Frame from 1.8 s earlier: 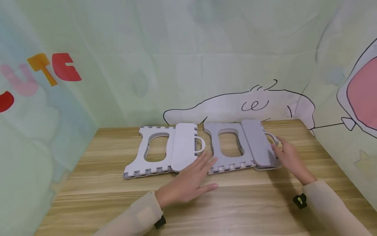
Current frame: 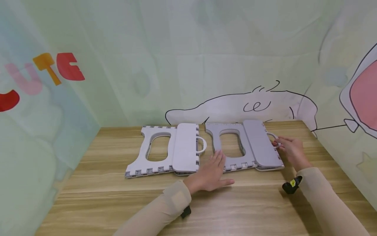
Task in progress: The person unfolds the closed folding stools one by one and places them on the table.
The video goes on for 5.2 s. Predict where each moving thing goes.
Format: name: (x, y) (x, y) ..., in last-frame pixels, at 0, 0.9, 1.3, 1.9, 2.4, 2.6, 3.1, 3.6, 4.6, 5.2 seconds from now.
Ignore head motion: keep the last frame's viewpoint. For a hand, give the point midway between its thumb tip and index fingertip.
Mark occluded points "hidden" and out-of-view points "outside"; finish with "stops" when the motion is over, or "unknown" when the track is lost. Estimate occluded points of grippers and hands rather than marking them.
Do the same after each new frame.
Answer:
grey plastic folding stool: (246, 146) (250, 143) (251, 139) (251, 135) (250, 131) (248, 128) (241, 126) (235, 125) (223, 124) (217, 124)
right hand: (267, 137) (273, 132) (277, 125) (277, 116) (272, 108) (268, 105) (257, 99) (245, 95) (219, 92) (209, 93)

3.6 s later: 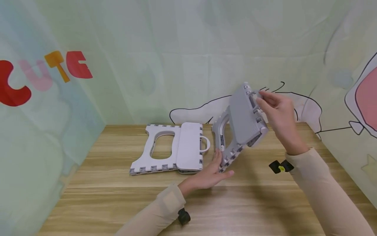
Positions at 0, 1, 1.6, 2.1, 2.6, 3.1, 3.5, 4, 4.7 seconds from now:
grey plastic folding stool: (239, 124) (227, 123) (221, 123) (219, 124) stops
left hand: (219, 158) (212, 157) (211, 156) (210, 155) (209, 150) stops
right hand: (249, 95) (224, 92) (214, 93) (210, 94) (210, 93) (208, 93) (219, 93) (227, 116) (218, 146)

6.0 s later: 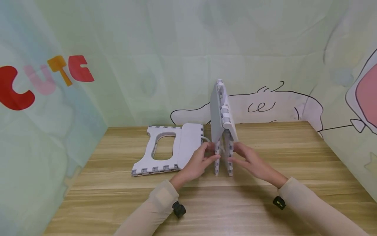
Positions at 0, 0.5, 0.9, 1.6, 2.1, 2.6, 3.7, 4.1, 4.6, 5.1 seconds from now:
grey plastic folding stool: (223, 127) (228, 127) (230, 127) (234, 127) (237, 128) (239, 128) (243, 129) stops
left hand: (211, 150) (212, 151) (213, 151) (214, 151) (215, 151) (215, 151) (217, 152) (218, 152) (219, 152) (213, 142)
right hand: (221, 150) (228, 150) (233, 148) (240, 147) (244, 147) (248, 147) (253, 149) (255, 150) (256, 150) (260, 148)

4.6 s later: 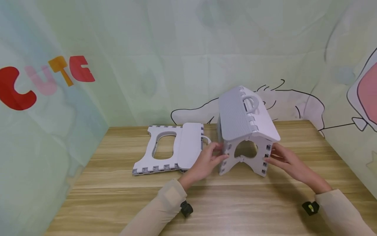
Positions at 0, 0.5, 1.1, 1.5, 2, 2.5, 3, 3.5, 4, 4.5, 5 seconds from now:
left hand: (219, 151) (213, 141) (210, 118) (226, 110) (236, 107) unknown
right hand: (257, 149) (261, 147) (274, 117) (255, 106) (246, 105) (246, 105) (247, 105) (247, 106) stops

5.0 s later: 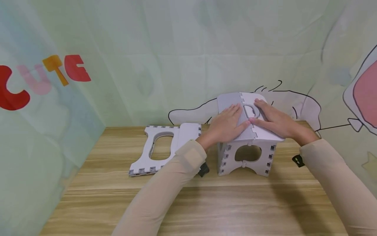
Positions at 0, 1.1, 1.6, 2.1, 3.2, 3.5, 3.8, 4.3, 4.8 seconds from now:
right hand: (245, 110) (237, 111) (222, 116) (200, 134) (190, 144) (191, 145) (195, 144) stops

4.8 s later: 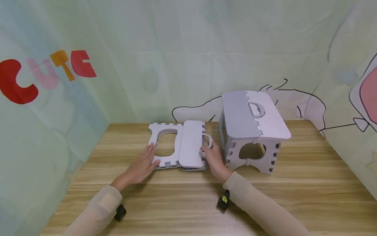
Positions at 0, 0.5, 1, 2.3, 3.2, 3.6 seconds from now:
white plastic folding stool: (178, 146) (178, 144) (175, 139) (164, 131) (151, 127) (145, 126)
left hand: (150, 152) (149, 152) (147, 150) (137, 144) (131, 144) (129, 144)
right hand: (199, 141) (199, 139) (197, 131) (176, 110) (155, 102) (145, 99)

